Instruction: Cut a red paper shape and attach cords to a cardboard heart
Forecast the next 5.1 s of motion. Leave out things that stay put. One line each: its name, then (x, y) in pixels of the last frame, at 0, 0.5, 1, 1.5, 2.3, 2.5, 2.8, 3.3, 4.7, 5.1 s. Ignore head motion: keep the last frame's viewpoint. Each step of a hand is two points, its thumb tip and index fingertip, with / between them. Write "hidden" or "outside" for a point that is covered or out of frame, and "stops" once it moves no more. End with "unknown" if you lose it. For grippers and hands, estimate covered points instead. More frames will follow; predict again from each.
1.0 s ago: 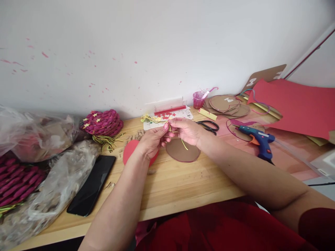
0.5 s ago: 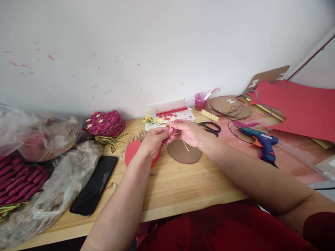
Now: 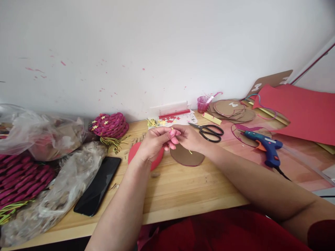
bunch of long yellow and olive cords: (171, 130) (164, 123) (170, 125) (151, 114) (144, 91) (148, 97) (170, 113) (184, 131) (180, 147) (181, 152)
left hand: (178, 131)/(178, 135) (156, 118)/(156, 123) (158, 128)/(155, 128) (124, 58)/(127, 69) outside outside (167, 29)/(168, 46) (196, 81)/(194, 90) (186, 131)/(180, 139) (175, 136)/(170, 142)
right hand: (169, 134)/(171, 138) (175, 124)/(173, 126) (178, 125)/(174, 126) (184, 122)/(180, 123) (192, 114)/(188, 103) (189, 121)/(183, 111) (187, 109)/(180, 107) (188, 115)/(177, 116) (181, 115)/(169, 116) (171, 136)/(160, 135)

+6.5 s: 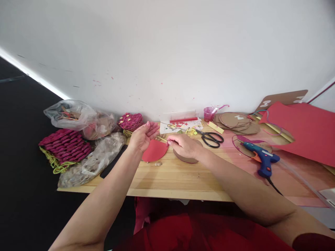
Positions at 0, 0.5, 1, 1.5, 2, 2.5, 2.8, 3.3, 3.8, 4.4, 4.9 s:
bunch of long yellow and olive cords: (164, 139) (162, 142) (170, 139) (173, 131) (181, 126) (175, 127) (173, 129) (165, 119) (145, 111) (135, 107) (138, 111)
left hand: (151, 121)/(152, 124) (147, 121)/(150, 124) (170, 141)/(170, 145) (174, 137)/(174, 139) (179, 132)/(178, 133) (170, 127)/(169, 129) (172, 130)/(173, 132) (139, 109)/(139, 113) (91, 110)/(87, 111) (65, 114)/(54, 113) (76, 118)/(71, 116)
right hand: (170, 142)/(168, 148) (169, 146)/(169, 152) (174, 138)/(173, 142) (180, 129)/(178, 132) (190, 124)/(188, 116) (191, 124)/(189, 126) (174, 133)/(170, 127) (180, 125)/(177, 128) (170, 116)/(167, 119) (159, 109)/(157, 113) (164, 113)/(163, 116)

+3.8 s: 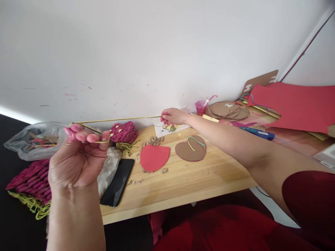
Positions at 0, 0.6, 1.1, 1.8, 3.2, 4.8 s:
bunch of long yellow and olive cords: (137, 118) (125, 116) (130, 119) (132, 122) (110, 129) (114, 155)
left hand: (72, 130)/(66, 134) (35, 143)/(16, 146) (53, 144)/(44, 144) (56, 146)/(51, 143) (36, 171)/(26, 169) unknown
right hand: (164, 118)/(162, 121) (151, 112)/(150, 117) (157, 115)/(157, 118) (156, 112)/(157, 115) (118, 111)/(118, 113) (167, 143)/(163, 138)

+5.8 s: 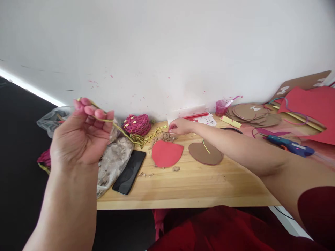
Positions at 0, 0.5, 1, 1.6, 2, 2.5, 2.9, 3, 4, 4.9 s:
bunch of long yellow and olive cords: (128, 137) (159, 89) (163, 96) (165, 126) (170, 127) (168, 128) (167, 129) (167, 130) (164, 129) (163, 129)
left hand: (84, 103)/(80, 102) (121, 24)/(154, 8) (133, 43)/(142, 47) (150, 91)/(153, 94) (164, 109)/(164, 114) (161, 115)/(160, 118) (159, 119)/(160, 120) (159, 119)/(159, 120) (155, 118)/(156, 120) (156, 118)/(156, 120)

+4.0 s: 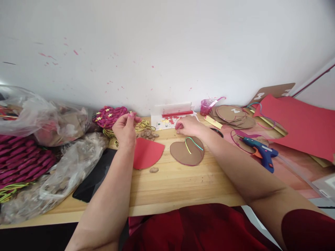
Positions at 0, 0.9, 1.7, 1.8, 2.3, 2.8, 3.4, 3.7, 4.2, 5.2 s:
right hand: (179, 132)/(177, 130) (181, 120)/(179, 120) (182, 116)/(180, 116) (175, 121)/(173, 121) (162, 128)/(161, 127) (171, 121)/(170, 120) (172, 118)/(171, 119) (157, 121)/(157, 120) (160, 121)/(159, 121) (161, 120)/(161, 121)

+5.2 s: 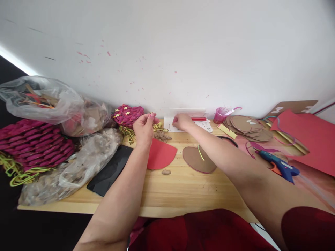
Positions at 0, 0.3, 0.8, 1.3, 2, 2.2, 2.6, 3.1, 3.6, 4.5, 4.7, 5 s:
bunch of long yellow and olive cords: (158, 126) (158, 127) (157, 127) (158, 127) (158, 127) (159, 127) (159, 127) (159, 127) (160, 127) (168, 130) (170, 132) (172, 134)
black scissors: (227, 140) (227, 140) (227, 140) (227, 140) (227, 140) (227, 140) (227, 140) (227, 140) (221, 141) (222, 136) (219, 140) (208, 150)
left hand: (155, 112)/(155, 115) (155, 113)/(156, 115) (155, 113)/(155, 115) (156, 113)/(156, 115) (155, 113)/(156, 115) (155, 114)/(156, 116) (156, 113)/(156, 116) (156, 112)/(156, 115) (157, 113)/(157, 116) (170, 122)/(171, 124) (172, 125)/(174, 126) (174, 127)/(176, 129)
right hand: (174, 124)/(174, 124) (178, 122)/(178, 123) (175, 125)/(172, 125) (184, 123)/(182, 123) (180, 125)/(179, 125) (183, 124)/(182, 124) (187, 121)/(187, 121) (183, 121)/(179, 119) (223, 139)/(225, 141) (219, 139)/(221, 138) (212, 140)/(213, 141) (194, 151)/(200, 151)

